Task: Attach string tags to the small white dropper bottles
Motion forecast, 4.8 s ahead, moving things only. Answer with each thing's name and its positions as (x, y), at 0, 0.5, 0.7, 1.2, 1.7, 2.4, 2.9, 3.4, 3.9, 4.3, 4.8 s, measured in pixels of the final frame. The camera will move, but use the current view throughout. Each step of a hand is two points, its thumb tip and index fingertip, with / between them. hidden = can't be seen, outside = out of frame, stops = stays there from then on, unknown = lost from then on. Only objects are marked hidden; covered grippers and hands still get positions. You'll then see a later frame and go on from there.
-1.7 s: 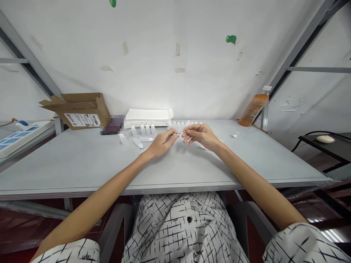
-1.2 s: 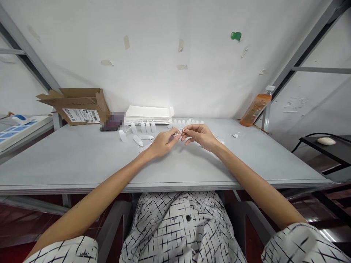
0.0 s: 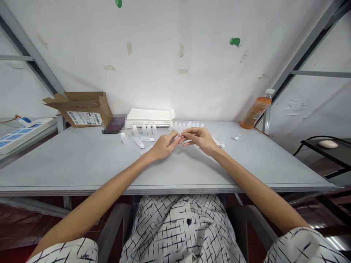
small white dropper bottle: (175, 138) (176, 138) (175, 137) (175, 138) (176, 137) (176, 137) (176, 137) (175, 126) (161, 133) stops
white string tag: (182, 135) (181, 135) (180, 134) (180, 134) (181, 135) (181, 135) (181, 134) (180, 126) (167, 124) stops
left hand: (180, 138)/(178, 143) (180, 138)/(177, 143) (181, 137)/(178, 143) (180, 137)/(176, 143) (181, 135)/(178, 141) (181, 136)/(177, 141) (181, 136)/(178, 140) (159, 118)/(161, 122) (133, 107)/(140, 117) (139, 108)/(143, 120) (140, 108)/(144, 121)
right hand: (184, 133)/(183, 136) (184, 134)/(182, 136) (183, 134)/(181, 136) (180, 135)/(180, 138) (184, 134)/(183, 135) (181, 134)/(183, 137) (181, 135)/(181, 136) (181, 125)/(181, 127) (166, 125)/(164, 127) stops

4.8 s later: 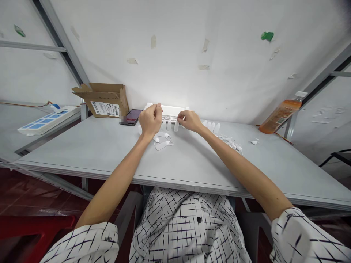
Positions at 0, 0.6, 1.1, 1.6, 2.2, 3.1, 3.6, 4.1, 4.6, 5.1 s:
small white dropper bottle: (190, 124) (190, 124) (190, 124) (190, 124) (189, 131) (187, 132) (190, 135) stops
white string tag: hidden hidden hidden hidden (224, 130) (226, 130) (205, 132) (203, 132) (199, 134) (198, 134)
left hand: (161, 102)/(162, 115) (172, 112)/(168, 122) (175, 117)/(170, 126) (195, 133)/(190, 128) (189, 135)/(190, 129) (190, 133)/(186, 137) (195, 138)/(192, 141) (196, 140)/(191, 143) (197, 134)/(194, 137) (194, 134)/(195, 137)
right hand: (180, 119)/(178, 121) (194, 115)/(195, 116) (191, 120)/(191, 122) (196, 124)/(195, 124) (224, 129)/(221, 131) (225, 127)/(225, 129) (204, 131)/(205, 135) (203, 131)/(203, 135) (200, 134)/(199, 137) (200, 135)/(199, 137)

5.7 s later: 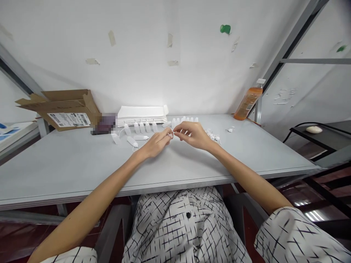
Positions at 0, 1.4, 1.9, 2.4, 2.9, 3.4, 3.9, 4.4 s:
left hand: (171, 135)/(169, 140) (168, 138)/(164, 145) (167, 138)/(163, 146) (174, 132)/(172, 145) (172, 133)/(172, 141) (171, 137)/(171, 143) stops
right hand: (176, 133)/(174, 135) (172, 142)/(170, 142) (168, 143)/(169, 141) (168, 141)/(168, 138) (171, 137)/(167, 136) (171, 139)/(168, 138) (169, 138)/(169, 137) (170, 137)/(171, 135)

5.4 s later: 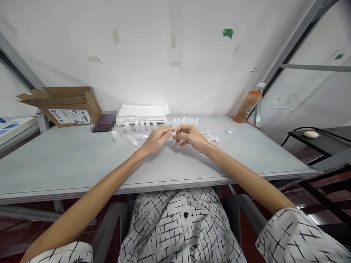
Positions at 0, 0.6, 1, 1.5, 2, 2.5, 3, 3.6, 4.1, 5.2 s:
small white dropper bottle: (172, 134) (169, 134) (169, 136) (165, 136) (165, 136) (166, 138) (167, 140) (168, 142) (168, 141) (172, 132)
left hand: (173, 132)/(177, 135) (173, 135)/(169, 136) (172, 140)/(169, 140) (166, 137)/(170, 137) (164, 136)/(164, 140) (170, 142)/(173, 145) (168, 144)/(165, 143) (168, 145)/(169, 145) (168, 142)/(170, 144) (175, 133)/(177, 134)
right hand: (172, 138)/(175, 134) (172, 135)/(174, 137) (169, 137)/(173, 139) (170, 133)/(167, 133) (169, 132)/(172, 139) (168, 137)/(168, 139) (172, 140)/(169, 144) (176, 141)/(173, 145) (174, 137)/(171, 141) (176, 132)/(177, 135)

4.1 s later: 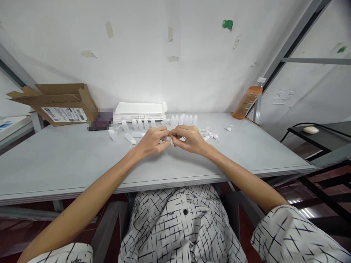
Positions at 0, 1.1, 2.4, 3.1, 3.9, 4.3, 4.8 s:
small white dropper bottle: (167, 139) (171, 130) (168, 130) stops
white string tag: (173, 136) (177, 128) (174, 126) stops
left hand: (167, 140)/(169, 142) (173, 130)/(175, 132) (173, 127)/(173, 123) (171, 127)/(171, 124) (172, 129)/(170, 124) (171, 121)/(170, 128) (169, 125)/(169, 129)
right hand: (173, 135)/(170, 139) (175, 129)/(176, 132) (176, 128)/(175, 131) (176, 129)/(175, 132) (175, 129)/(173, 131) (176, 129)/(170, 130) (173, 129)/(171, 130)

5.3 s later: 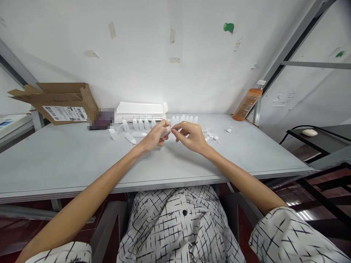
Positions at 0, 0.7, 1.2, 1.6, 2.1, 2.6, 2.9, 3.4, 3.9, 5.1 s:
white string tag: (172, 129) (173, 131) (173, 130) (173, 131) (173, 132) (192, 117) hidden hidden hidden hidden
white string tag: hidden hidden hidden hidden (200, 141) (200, 141) (198, 140) (192, 135) (183, 132) (179, 130)
right hand: (173, 130)/(172, 134) (169, 133)/(172, 135) (171, 133)/(172, 135) (171, 131)/(173, 135) (173, 132)/(173, 136) (194, 117)/(192, 117) (198, 138)/(198, 136) (195, 136)/(192, 136) (182, 135)/(180, 135) (174, 131)/(177, 130)

